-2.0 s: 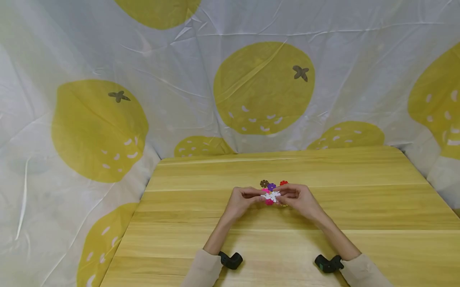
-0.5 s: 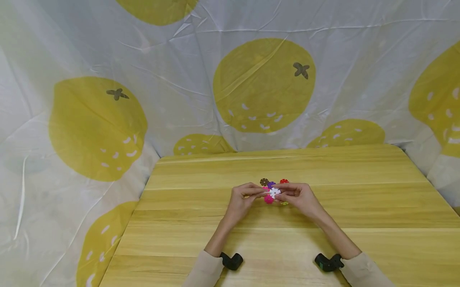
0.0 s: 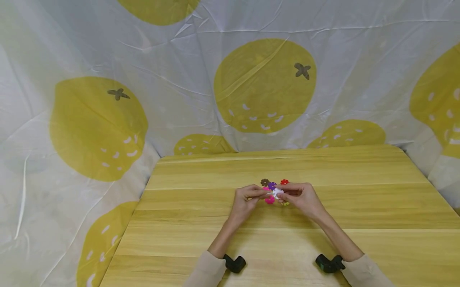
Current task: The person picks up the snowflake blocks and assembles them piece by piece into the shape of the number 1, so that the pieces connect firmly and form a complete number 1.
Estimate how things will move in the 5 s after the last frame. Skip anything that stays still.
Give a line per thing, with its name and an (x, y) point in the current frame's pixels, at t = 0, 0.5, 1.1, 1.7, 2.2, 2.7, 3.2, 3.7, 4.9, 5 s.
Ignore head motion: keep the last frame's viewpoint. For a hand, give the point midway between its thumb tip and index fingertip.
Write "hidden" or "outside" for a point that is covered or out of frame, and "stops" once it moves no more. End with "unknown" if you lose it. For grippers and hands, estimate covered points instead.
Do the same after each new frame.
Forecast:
white snowflake block: (270, 193) (270, 193) (270, 194) (268, 191) (263, 191) (259, 192) stops
white snowflake block: (277, 194) (276, 193) (276, 194) (275, 191) (270, 192) (266, 191) (267, 193) stops
right hand: (273, 192) (272, 192) (273, 193) (272, 192) (272, 193) (281, 198) (279, 201) (280, 202) (279, 197) (278, 195)

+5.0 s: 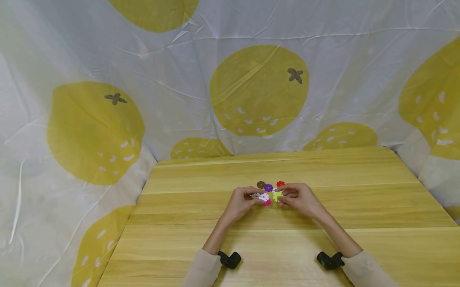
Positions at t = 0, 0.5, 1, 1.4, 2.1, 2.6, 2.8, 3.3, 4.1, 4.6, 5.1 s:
white snowflake block: (256, 196) (257, 196) (257, 197) (259, 197) (257, 196) (258, 195) (258, 194) (257, 197) (247, 197) stops
white snowflake block: (263, 197) (264, 197) (264, 198) (266, 197) (264, 197) (265, 197) (266, 195) (263, 197) (252, 195) stops
yellow snowflake block: (277, 196) (272, 197) (272, 197) (273, 197) (271, 197) (272, 196) (273, 195) (270, 198) (260, 195) stops

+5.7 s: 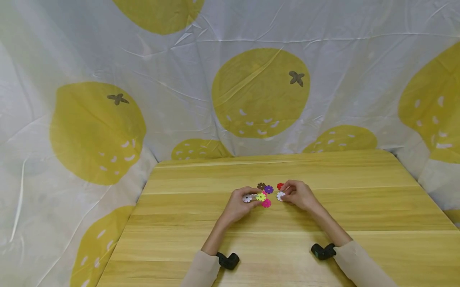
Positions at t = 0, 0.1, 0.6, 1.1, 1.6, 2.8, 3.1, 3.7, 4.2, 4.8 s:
white snowflake block: (254, 197) (254, 197) (256, 196) (256, 196) (255, 198) (255, 199) (253, 197) (253, 195) (254, 198) (244, 198)
yellow snowflake block: (262, 197) (262, 197) (263, 197) (264, 198) (264, 198) (264, 200) (262, 199) (261, 198) (260, 197) (251, 196)
white snowflake block: (281, 195) (281, 196) (274, 198) (272, 198) (271, 199) (271, 200) (270, 199) (268, 198) (267, 197) (258, 195)
right hand: (277, 196) (277, 196) (270, 198) (267, 198) (267, 198) (266, 200) (265, 198) (266, 197) (266, 196) (273, 193)

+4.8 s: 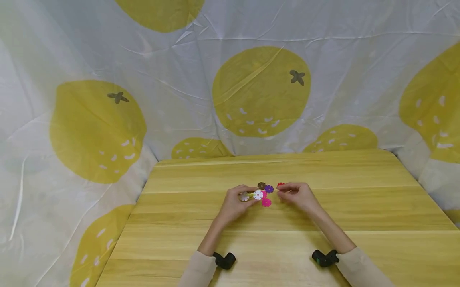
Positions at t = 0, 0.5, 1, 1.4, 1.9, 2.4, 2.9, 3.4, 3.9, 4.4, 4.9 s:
right hand: (273, 192) (268, 196) (264, 191) (260, 199) (261, 206) (263, 203) (265, 198) stops

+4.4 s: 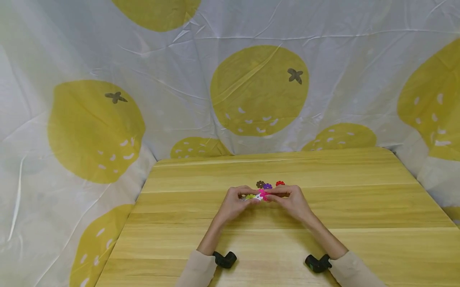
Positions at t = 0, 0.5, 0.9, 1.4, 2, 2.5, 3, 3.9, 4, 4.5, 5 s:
yellow snowflake block: (250, 196) (249, 196) (249, 197) (250, 198) (247, 199) (239, 198) stops
white snowflake block: (258, 197) (258, 196) (258, 197) (257, 196) (254, 197) (245, 196) (245, 197) (247, 198) stops
pink snowflake block: (264, 195) (265, 194) (264, 195) (263, 195) (261, 196) (252, 195) (252, 197) (253, 199) stops
pink snowflake block: (261, 192) (261, 192) (261, 192) (261, 192) (261, 192) (261, 192) (261, 193) (267, 200) stops
right hand: (261, 196) (262, 195) (261, 196) (262, 193) (260, 195) (270, 192) (258, 195) (262, 202) stops

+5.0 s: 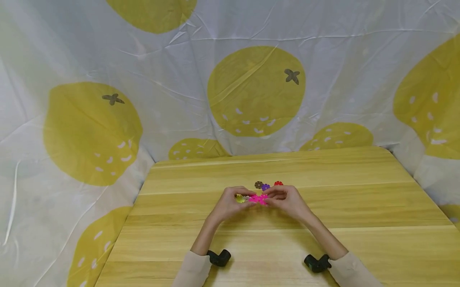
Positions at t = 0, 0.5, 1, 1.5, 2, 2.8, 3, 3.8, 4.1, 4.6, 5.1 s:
white snowflake block: (247, 199) (248, 199) (251, 201) (251, 199) (249, 199) hidden hidden (239, 199) stops
pink snowflake block: (254, 199) (255, 200) (257, 201) (258, 199) (257, 199) (256, 195) (256, 195) (244, 195) stops
pink snowflake block: (262, 199) (262, 200) (264, 201) (264, 199) (263, 199) (263, 196) (263, 196) (251, 194) stops
right hand: (260, 199) (259, 199) (261, 200) (261, 198) (262, 198) (262, 194) (262, 194) (264, 187) (261, 187) (264, 190) (275, 186)

